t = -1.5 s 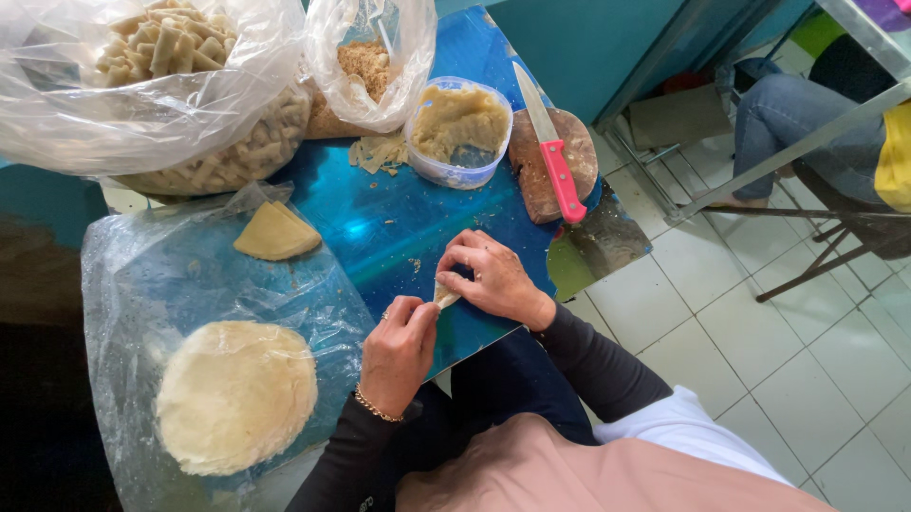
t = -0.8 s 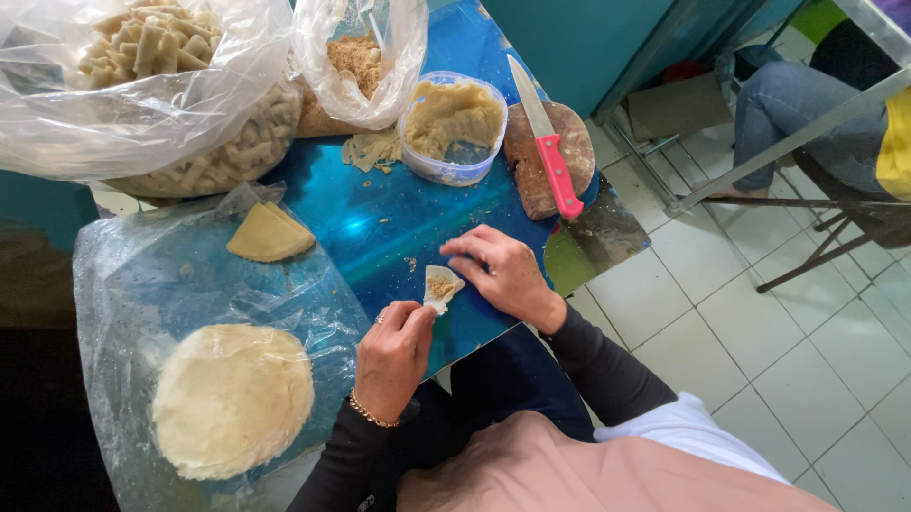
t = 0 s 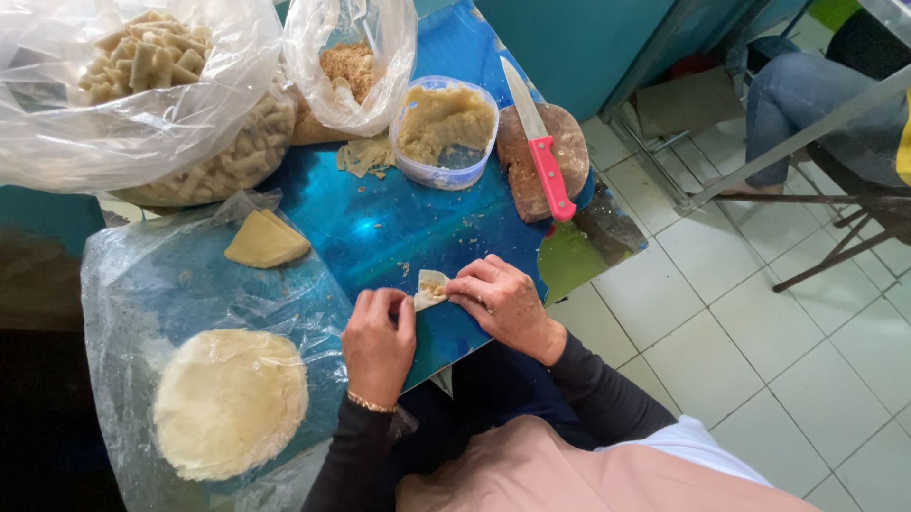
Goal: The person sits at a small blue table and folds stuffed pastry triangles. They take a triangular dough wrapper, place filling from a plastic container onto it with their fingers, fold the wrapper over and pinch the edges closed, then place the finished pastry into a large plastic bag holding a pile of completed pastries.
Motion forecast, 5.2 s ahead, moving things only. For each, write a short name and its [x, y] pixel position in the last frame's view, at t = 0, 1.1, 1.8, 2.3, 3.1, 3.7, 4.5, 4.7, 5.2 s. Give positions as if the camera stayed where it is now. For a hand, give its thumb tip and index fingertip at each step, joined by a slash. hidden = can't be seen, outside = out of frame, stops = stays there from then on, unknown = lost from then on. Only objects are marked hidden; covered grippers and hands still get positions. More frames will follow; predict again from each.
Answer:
filled dough wrapper: [430, 289] [431, 285] [432, 281] [434, 280] [440, 292] [437, 289] [434, 294] [436, 293] [428, 265]
left hand: [411, 301]/[404, 303] [421, 293]/[414, 285] [429, 291]/[415, 275] [440, 301]/[438, 291] [436, 302]/[435, 299] [438, 302]/[436, 298] [432, 298]/[428, 294] [433, 301]/[429, 292] [426, 275]/[421, 260]
right hand: [454, 299]/[451, 290] [452, 298]/[451, 291] [452, 306]/[437, 291] [454, 299]/[447, 281] [453, 303]/[447, 295] [446, 302]/[449, 288] [443, 303]/[441, 291] [447, 296]/[440, 284] [435, 299]/[427, 247]

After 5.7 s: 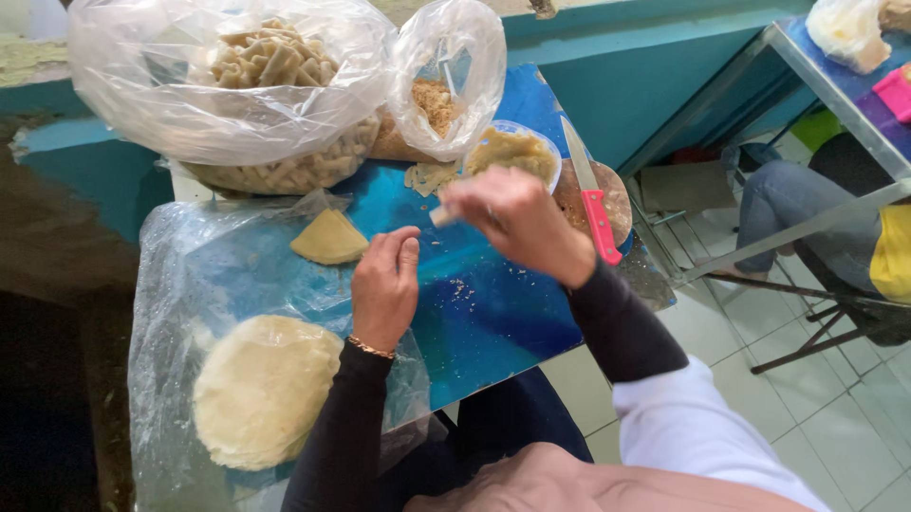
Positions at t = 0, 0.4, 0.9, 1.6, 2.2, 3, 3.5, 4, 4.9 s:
thin triangular dough wrapper: hidden hidden [318, 244] [438, 339] [466, 358] [459, 359] [466, 345] stops
left hand: [417, 248]/[419, 239] [412, 261]/[418, 247] [386, 258]/[394, 258] [368, 247]/[366, 231] [440, 323]/[432, 307] [435, 339]/[432, 311] [436, 342]/[431, 315] [437, 340]/[432, 316] [444, 326]/[442, 312]
right hand: [462, 212]/[454, 202] [314, 144]/[306, 133] [338, 225]/[333, 217] [461, 321]/[452, 315] [459, 333]/[449, 291] [468, 397]/[454, 348] [471, 347]/[464, 304] [455, 335]/[466, 271] [479, 381]/[474, 339]

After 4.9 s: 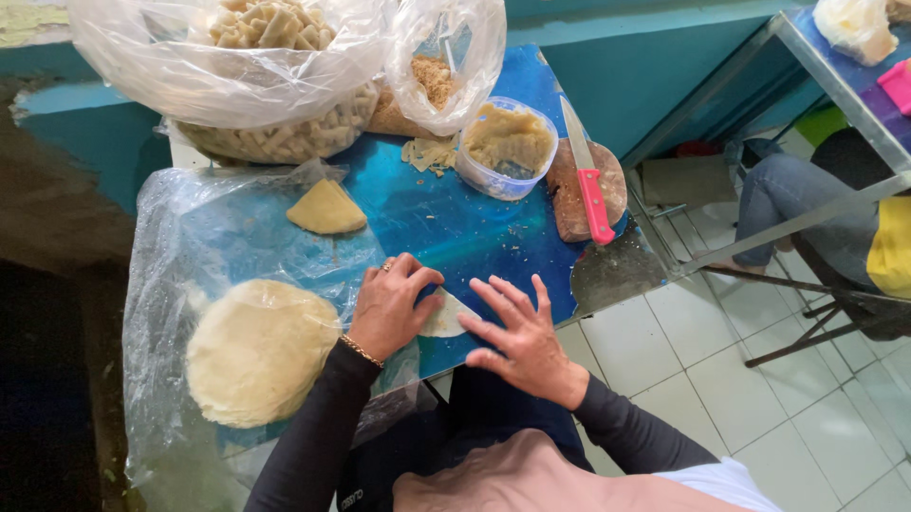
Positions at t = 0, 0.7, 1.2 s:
left hand: [437, 301]/[435, 287] [438, 271]/[448, 260] [437, 288]/[430, 275]
right hand: [469, 355]/[466, 314] [483, 201]/[500, 155] [488, 219]/[495, 191]

